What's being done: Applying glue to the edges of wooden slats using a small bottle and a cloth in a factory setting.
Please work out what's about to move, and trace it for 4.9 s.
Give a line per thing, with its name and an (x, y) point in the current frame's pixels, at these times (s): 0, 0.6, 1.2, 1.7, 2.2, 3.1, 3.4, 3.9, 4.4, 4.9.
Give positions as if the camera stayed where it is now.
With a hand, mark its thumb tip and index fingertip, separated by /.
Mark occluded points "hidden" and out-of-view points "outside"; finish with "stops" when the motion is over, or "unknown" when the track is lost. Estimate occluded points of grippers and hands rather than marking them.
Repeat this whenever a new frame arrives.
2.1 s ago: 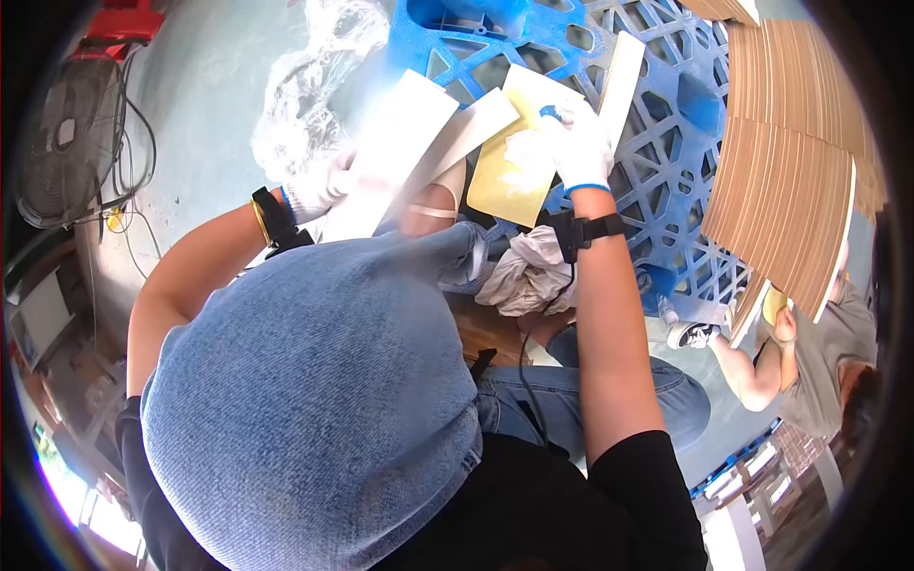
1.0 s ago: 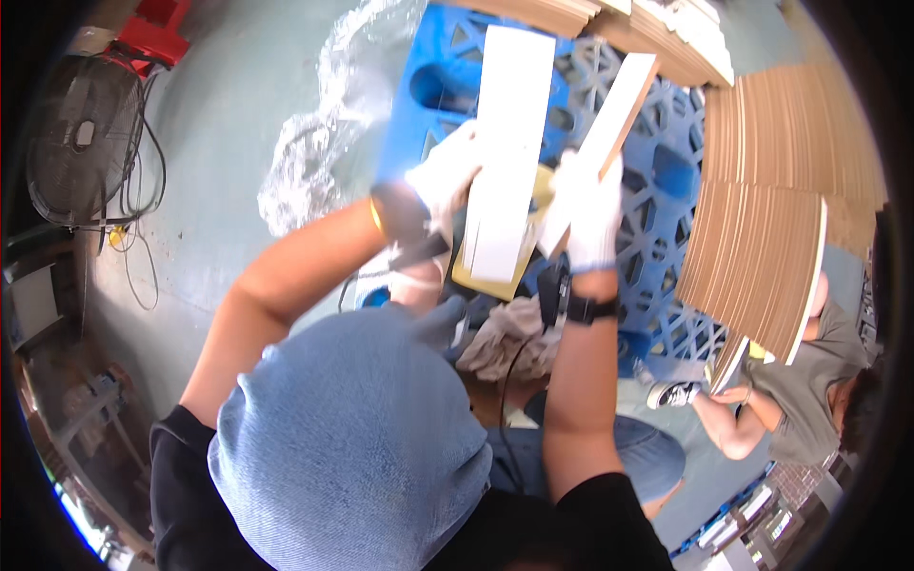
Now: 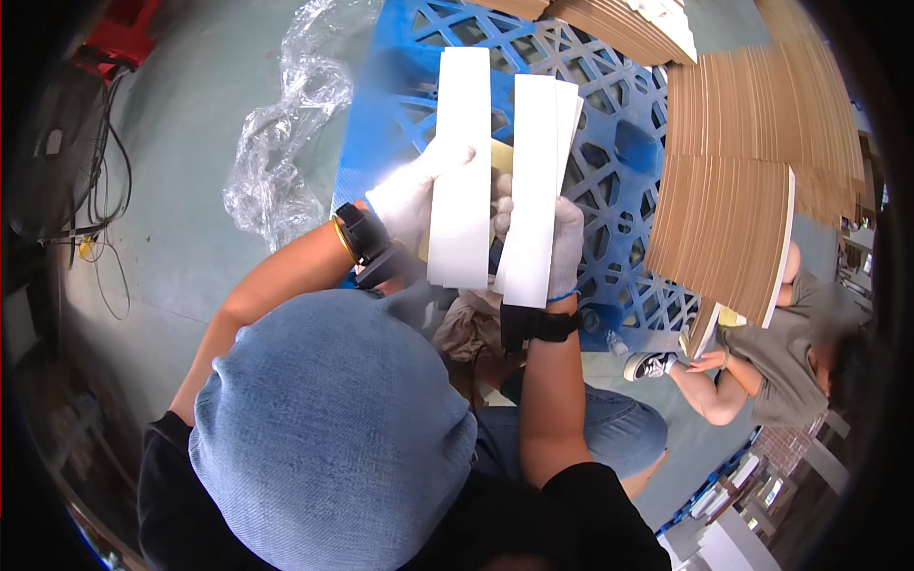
bunch of white wooden slats: (461, 168) (454, 162) (482, 175) (470, 177) (470, 182) (450, 134) (383, 163) (366, 200) (348, 219) (352, 223)
white wooden slat: (531, 188) (604, 205) (602, 219) stops
white wooden slat: hidden hidden hidden (541, 195) (588, 215) (548, 132) (466, 163) (439, 197) (412, 217) (414, 217)
small blue applicator: hidden hidden hidden hidden hidden hidden (492, 183) (492, 182) (492, 181) (474, 175)
left hand: (467, 147)/(489, 152) (459, 136)/(479, 149) (487, 167)/(497, 159) (465, 142)/(500, 158) (452, 129)/(502, 162) (447, 169)/(466, 145) (370, 197)/(390, 170) (364, 235)/(374, 211) (346, 256)/(350, 233) (348, 259)/(352, 234)
right hand: (556, 199)/(513, 175) (598, 200)/(622, 193) (493, 206)/(522, 160) (558, 200)/(520, 181) (608, 229)/(569, 204) (539, 151)/(555, 132) (532, 135)/(536, 125) (526, 160)/(520, 165) (493, 186)/(508, 176) (476, 183)/(480, 167)

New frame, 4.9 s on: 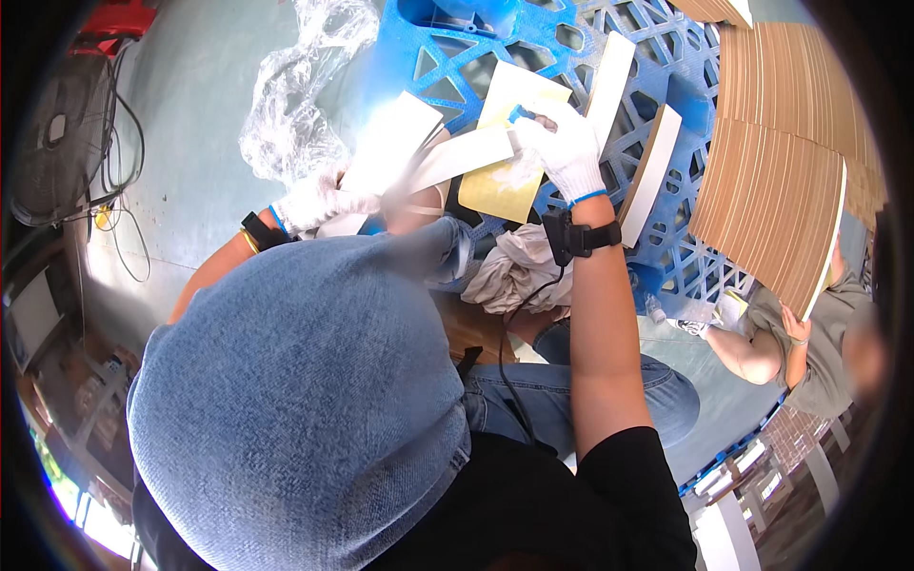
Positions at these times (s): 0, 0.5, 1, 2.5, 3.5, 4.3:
bunch of white wooden slats: (380, 164) (382, 163) (381, 162) (490, 93) (533, 127) (537, 124)
white wooden slat: (450, 158) (450, 159) (451, 158) (611, 99) (657, 169) (660, 182)
left hand: (376, 204)/(380, 176) (376, 203)/(379, 181) (376, 200)/(379, 180) (458, 94)/(502, 72) (548, 112)/(566, 127) (533, 107)/(543, 117)
right hand: (519, 124)/(523, 107) (511, 124)/(519, 107) (512, 129)/(522, 111) (601, 93)/(585, 69) (632, 177)/(670, 173) (549, 153)/(575, 118)

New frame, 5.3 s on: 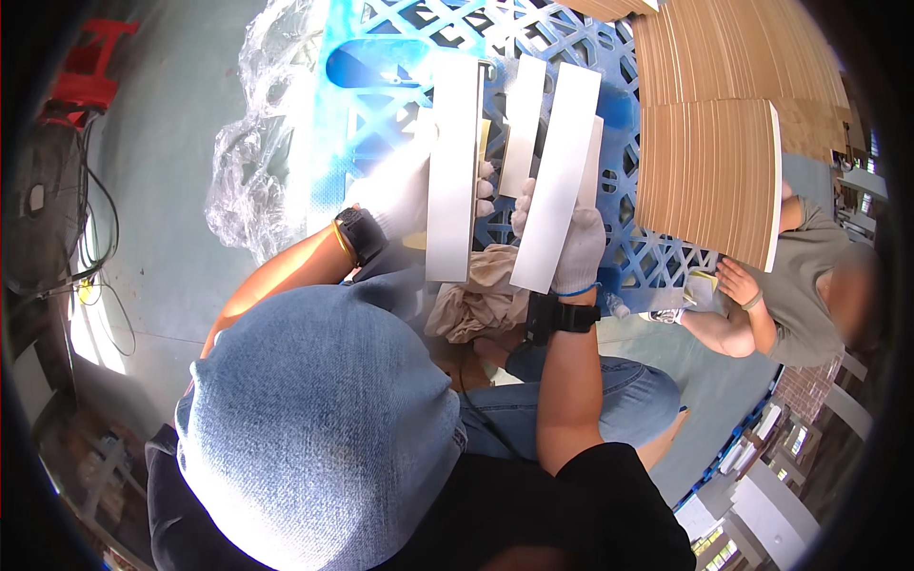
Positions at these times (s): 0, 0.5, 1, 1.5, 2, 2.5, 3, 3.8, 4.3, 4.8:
bunch of white wooden slats: (453, 168) (453, 165) (418, 134) (328, 155) (326, 193) (326, 194) (325, 193) (328, 171) (442, 138) (430, 124)
white wooden slat: (558, 177) (517, 174) (480, 101) (389, 139) (388, 190) (390, 188) (389, 188) (391, 148) (535, 152) (600, 177)
small blue applicator: hidden hidden hidden (456, 152) (437, 142) (426, 135) (433, 136) hidden hidden hidden
left hand: (428, 119)/(477, 151) (475, 167)/(482, 153) (419, 154)/(426, 142) (339, 174)/(353, 162) (325, 234)/(318, 222) (326, 238)/(317, 219) (336, 233)/(328, 207) (323, 200)/(333, 186) (431, 146)/(445, 132) (423, 108)/(449, 111)
right hand: (579, 215)/(535, 181) (533, 191)/(497, 172) (466, 150)/(465, 142) (464, 177)/(480, 158) (434, 148)/(444, 131) (428, 148)/(433, 126) (431, 144)/(436, 117) (462, 156)/(477, 142) (538, 138)/(529, 119) (583, 174)/(617, 177)

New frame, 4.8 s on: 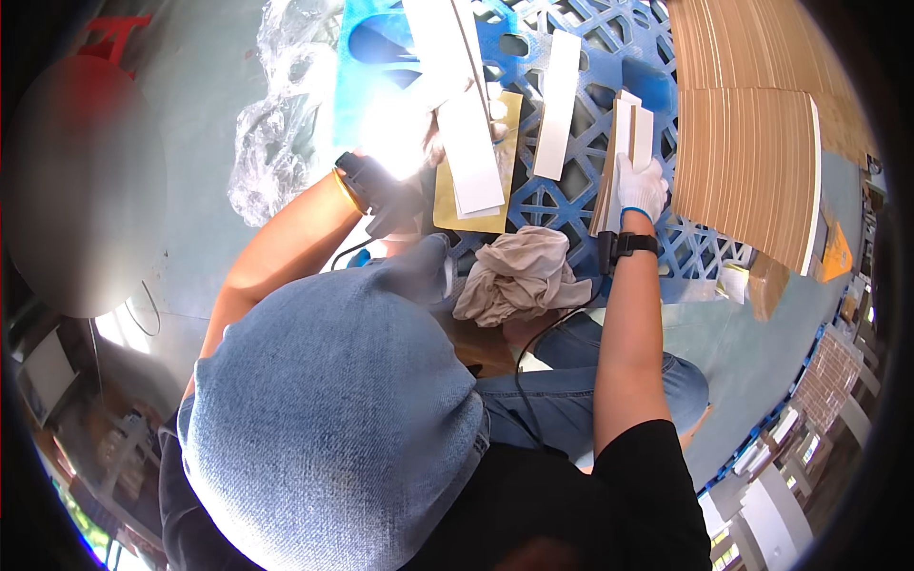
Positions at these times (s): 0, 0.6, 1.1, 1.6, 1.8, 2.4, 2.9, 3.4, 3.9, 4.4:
bunch of white wooden slats: (460, 100) (481, 130) (474, 132) (471, 133) (470, 134) (487, 135) (515, 149) (517, 157) (459, 113) (454, 110)
left hand: (453, 82)/(480, 87) (484, 113)/(506, 114) (456, 99)/(498, 112) (447, 90)/(502, 115) (440, 87)/(491, 95) (475, 116)/(488, 95) (492, 131)/(499, 114) (501, 136)/(507, 123) (436, 105)/(453, 94) (406, 97)/(422, 89)
right hand: (620, 157)/(655, 161) (492, 161)/(533, 103) (551, 140)/(509, 123) (595, 132)/(519, 144) (592, 129)/(519, 142) (475, 157)/(499, 118) (537, 148)/(498, 146) (544, 152)/(503, 151) (507, 160)/(510, 154) (493, 210)/(489, 160)

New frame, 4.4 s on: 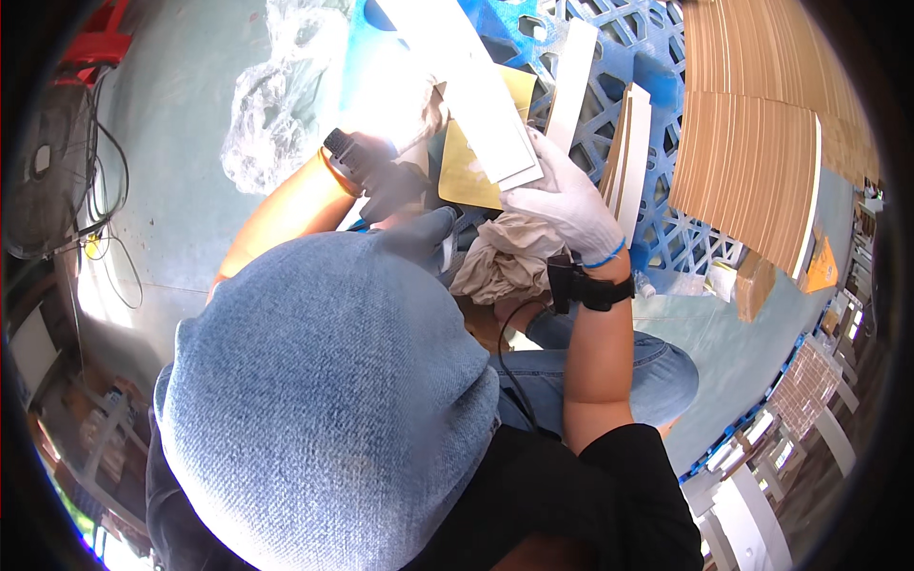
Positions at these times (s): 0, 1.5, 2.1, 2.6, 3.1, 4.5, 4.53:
bunch of white wooden slats: (471, 83) (471, 78) (473, 80) (472, 78) (574, 94) (639, 164) (639, 164)
left hand: (420, 66)/(436, 60) (455, 66)/(463, 54) (453, 60)/(460, 51) (454, 70)/(462, 55) (534, 130)/(534, 113) (478, 117)/(479, 116) (478, 116)/(480, 116)
right hand: (508, 184)/(504, 135) (474, 165)/(511, 117) (475, 164)/(508, 121) (477, 159)/(494, 128) (551, 196)/(574, 160) (602, 216)/(648, 210) (603, 215)/(650, 210)

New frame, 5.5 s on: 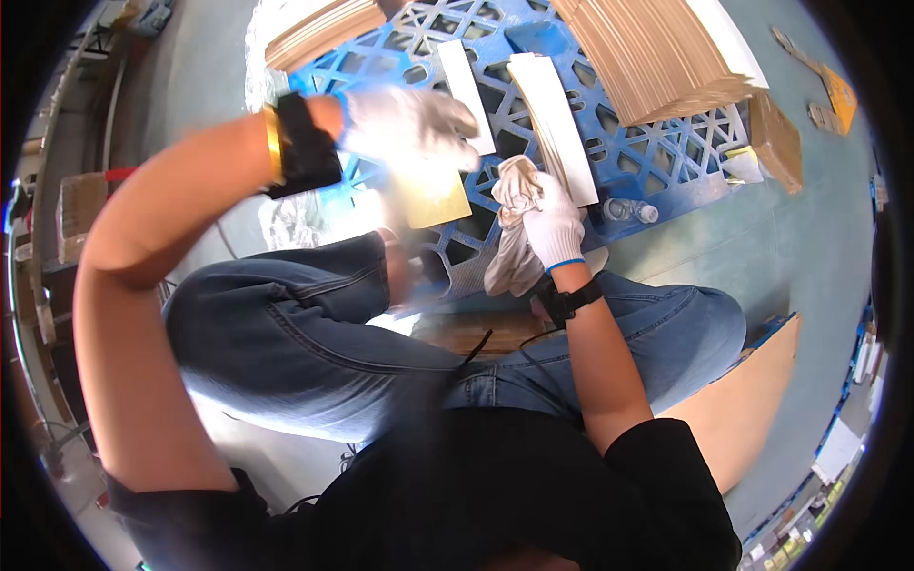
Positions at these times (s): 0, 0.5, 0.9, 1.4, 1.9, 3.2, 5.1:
crumpled off-white cloth: (517, 221) (535, 201) (528, 188) (536, 213) (530, 258) (489, 233) (509, 122)
small clear plastic bottle: (628, 211) (628, 211) (628, 211) (628, 211) (633, 207) (290, 120) (324, 108)
left hand: (463, 164)/(470, 137) (531, 203)/(542, 206) (516, 135)/(523, 124) (552, 219)/(547, 246) (627, 230)/(628, 187) (305, 139)/(317, 125) (323, 109)/(315, 104)
right hand: (529, 200)/(534, 180) (573, 178)/(556, 161) (562, 199)/(549, 187) (576, 194)/(579, 166) (485, 236)/(486, 219) (486, 182)/(486, 174) (484, 78)/(470, 80)

